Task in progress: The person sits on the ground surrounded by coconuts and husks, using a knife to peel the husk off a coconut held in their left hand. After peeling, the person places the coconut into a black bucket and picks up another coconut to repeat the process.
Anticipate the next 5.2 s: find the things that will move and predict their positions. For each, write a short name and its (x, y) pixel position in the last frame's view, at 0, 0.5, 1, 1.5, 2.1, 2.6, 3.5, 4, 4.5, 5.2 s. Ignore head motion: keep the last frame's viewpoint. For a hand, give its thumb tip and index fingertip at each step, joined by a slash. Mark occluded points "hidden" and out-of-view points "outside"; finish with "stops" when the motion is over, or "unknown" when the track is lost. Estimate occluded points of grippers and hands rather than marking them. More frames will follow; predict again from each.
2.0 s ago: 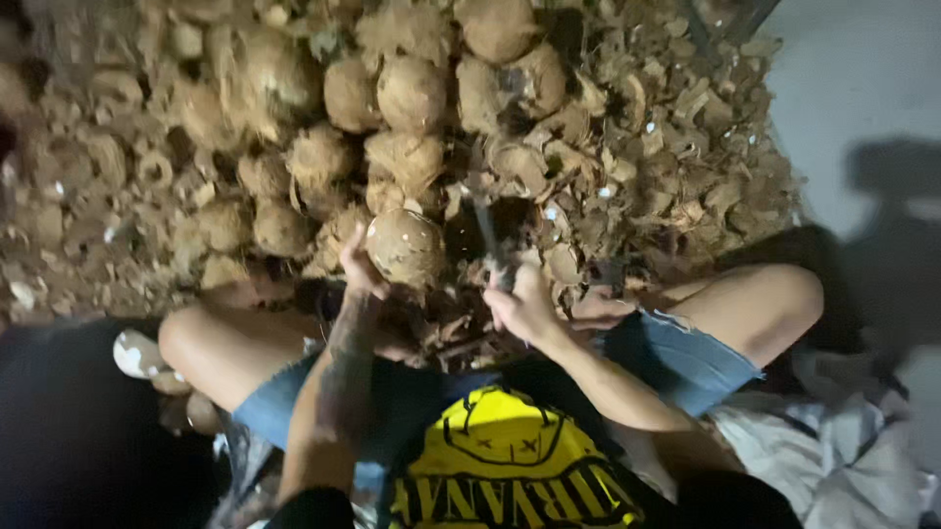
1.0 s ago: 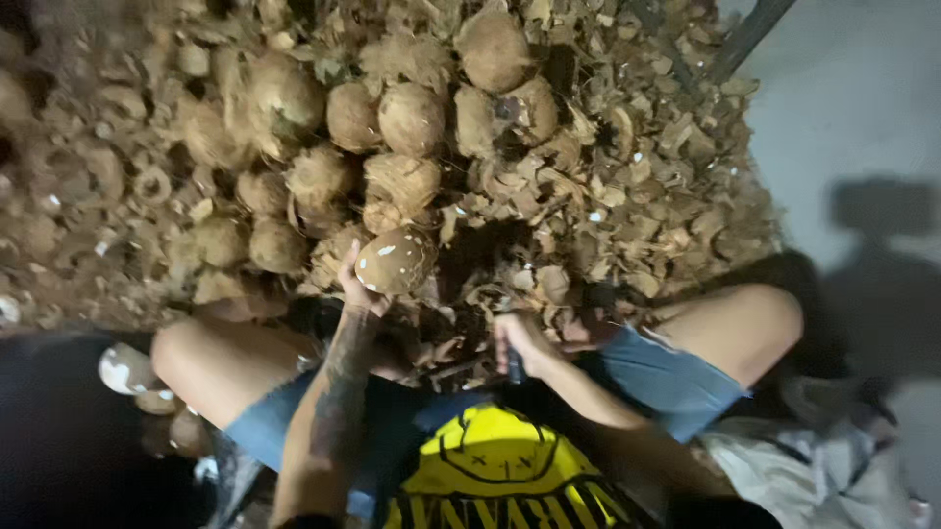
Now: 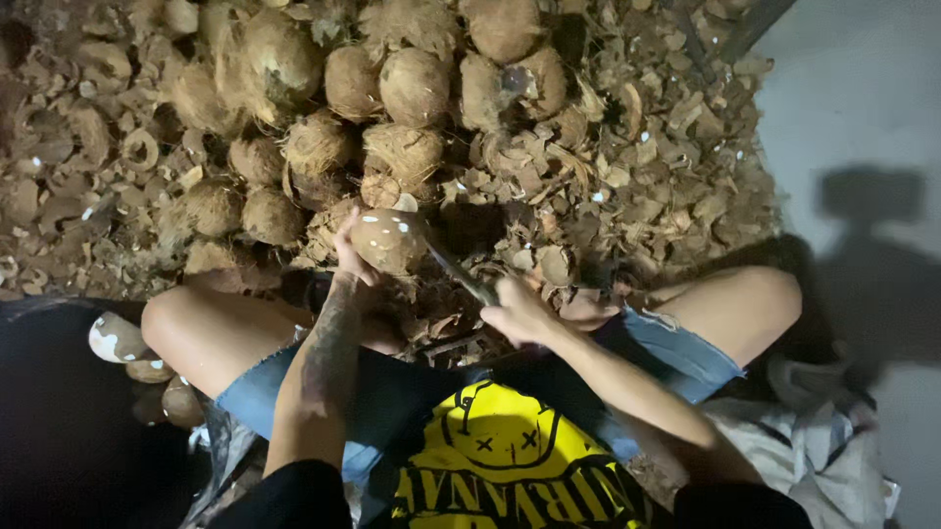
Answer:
peeled coconut with white spots: (390, 241) (401, 235) (393, 235) (404, 234) (412, 241) (404, 226) (397, 236) (388, 233) (390, 227) (389, 239)
curved knife with dark handle: (462, 275) (583, 344) (614, 325) (581, 264) (625, 327) (551, 209) (482, 300) (445, 277) (574, 288) (501, 342)
left hand: (360, 211)/(392, 218) (371, 215)/(399, 216) (361, 216)/(391, 216) (383, 216)/(404, 218) (399, 221)/(418, 219) (380, 218)/(406, 214) (356, 211)/(388, 205) (361, 221)/(380, 211) (354, 213)/(381, 202) (362, 210)/(386, 212)
right hand: (489, 317)/(487, 309) (480, 311)/(485, 305) (492, 311)/(500, 314) (496, 310)/(502, 324) (485, 299)/(502, 310) (493, 329)/(496, 322) (470, 321)/(476, 339) (461, 330)/(470, 329) (479, 340)/(486, 341) (470, 328)/(470, 305)

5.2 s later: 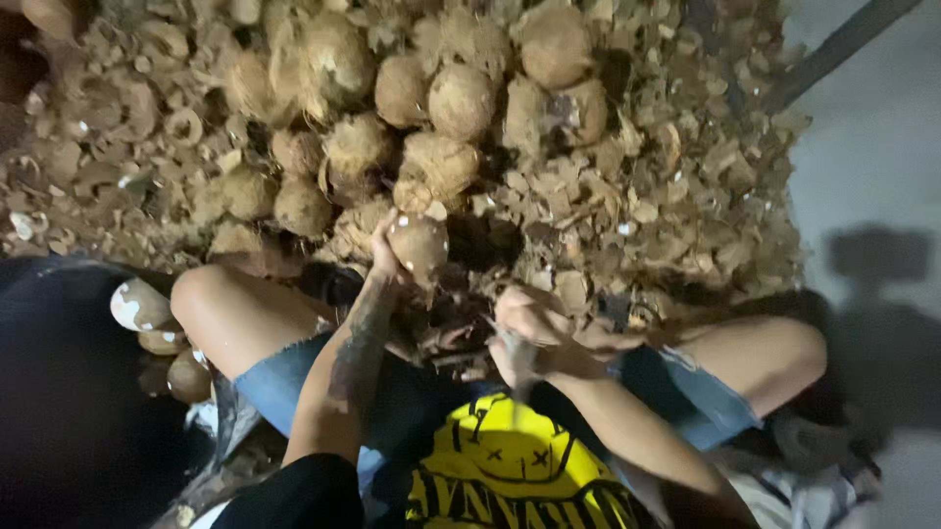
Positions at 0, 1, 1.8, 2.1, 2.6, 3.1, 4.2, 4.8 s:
peeled coconut with white spots: (418, 244) (422, 241) (425, 239) (409, 227) (413, 216) (437, 242) (430, 261) (328, 211)
curved knife with dark handle: (520, 360) (445, 299) (556, 349) (480, 259) (469, 256) (492, 271) (554, 217) (455, 286)
left hand: (396, 212)/(418, 217) (399, 211)/(424, 215) (397, 216)/(424, 213) (374, 214)/(403, 209) (375, 209)/(402, 205) (419, 199)/(437, 204) (414, 224)/(412, 231) (267, 187)/(295, 172)
right hand: (490, 342)/(493, 320) (486, 347)/(483, 317) (506, 334)/(518, 332) (481, 313)/(489, 309) (476, 315)/(483, 305) (503, 320)/(506, 297) (530, 261)/(573, 244) (318, 215)/(329, 181)

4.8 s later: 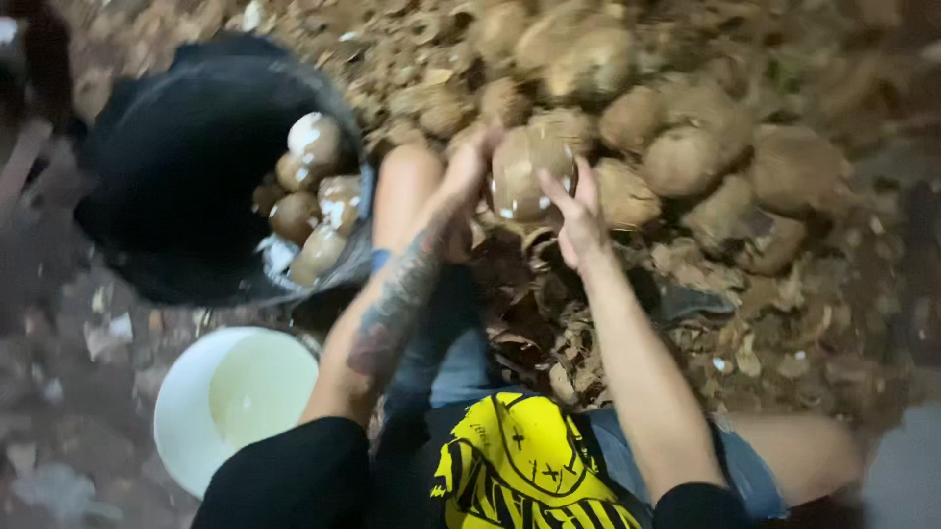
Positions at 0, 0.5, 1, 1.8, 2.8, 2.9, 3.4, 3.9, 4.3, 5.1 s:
peeled coconut with white spots: (531, 173) (305, 138) (323, 158) (324, 156) (324, 156) (324, 156) hidden hidden hidden hidden
curved knife with dark handle: (679, 306) (679, 306) (679, 306) (679, 306) (679, 346) (667, 340) (775, 322) (877, 520) (718, 288) (659, 319)
brown fibrous coconut: (513, 205) (513, 205) (513, 205) (513, 205) (512, 202) (516, 202) (613, 234) (572, 268) (592, 259) (577, 266)
left hand: (512, 123)/(532, 126) (228, 135)/(287, 156) (277, 183)/(311, 199) (478, 43)/(468, 74) (541, 211)/(532, 194) (549, 196)/(544, 191) (600, 187)/(614, 197) (582, 229)/(586, 251) (602, 223)/(604, 237) (587, 235)/(590, 253)
right hand: (539, 173)/(554, 152) (284, 178)/(304, 104) (315, 194)/(317, 132) (682, 149)/(669, 143) (639, 357)/(640, 354) (633, 338)/(630, 340) (618, 272)/(620, 300) (695, 367)/(691, 377) (622, 344)/(617, 369) (605, 344)/(605, 343)

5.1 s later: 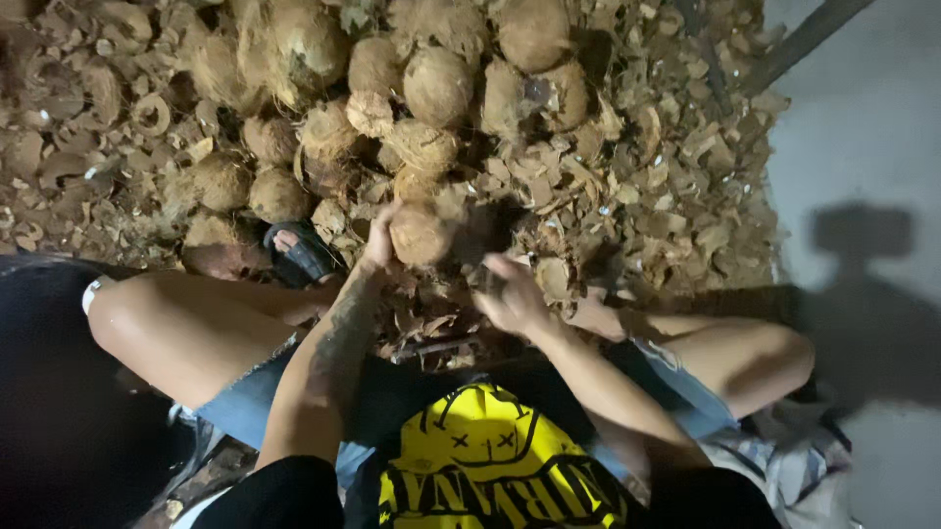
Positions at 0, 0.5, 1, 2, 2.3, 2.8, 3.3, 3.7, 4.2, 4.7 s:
curved knife with dark handle: (478, 253) (471, 253) (545, 202) (558, 216) (566, 158) (602, 349) (563, 379) (492, 240) (472, 244) (577, 347)
brown fibrous coconut: (422, 234) (416, 229) (457, 264) (422, 227) (415, 216) (401, 222) (403, 228) (405, 216) (415, 235) (404, 234)
left hand: (405, 205)/(427, 213) (392, 204)/(422, 207) (456, 246)/(475, 232) (402, 211)/(427, 204) (381, 195)/(411, 201) (377, 193)/(409, 197) (384, 202)/(413, 206) (380, 196)/(410, 197) (389, 200)/(420, 205) (369, 203)/(402, 203)
right hand: (471, 293)/(476, 289) (471, 302)/(473, 307) (475, 262)/(495, 223) (533, 226)/(567, 206) (517, 221)/(540, 203) (482, 329)/(484, 326) (464, 321)/(467, 335) (470, 333)/(475, 338) (475, 315)/(486, 324) (488, 329)/(497, 331)

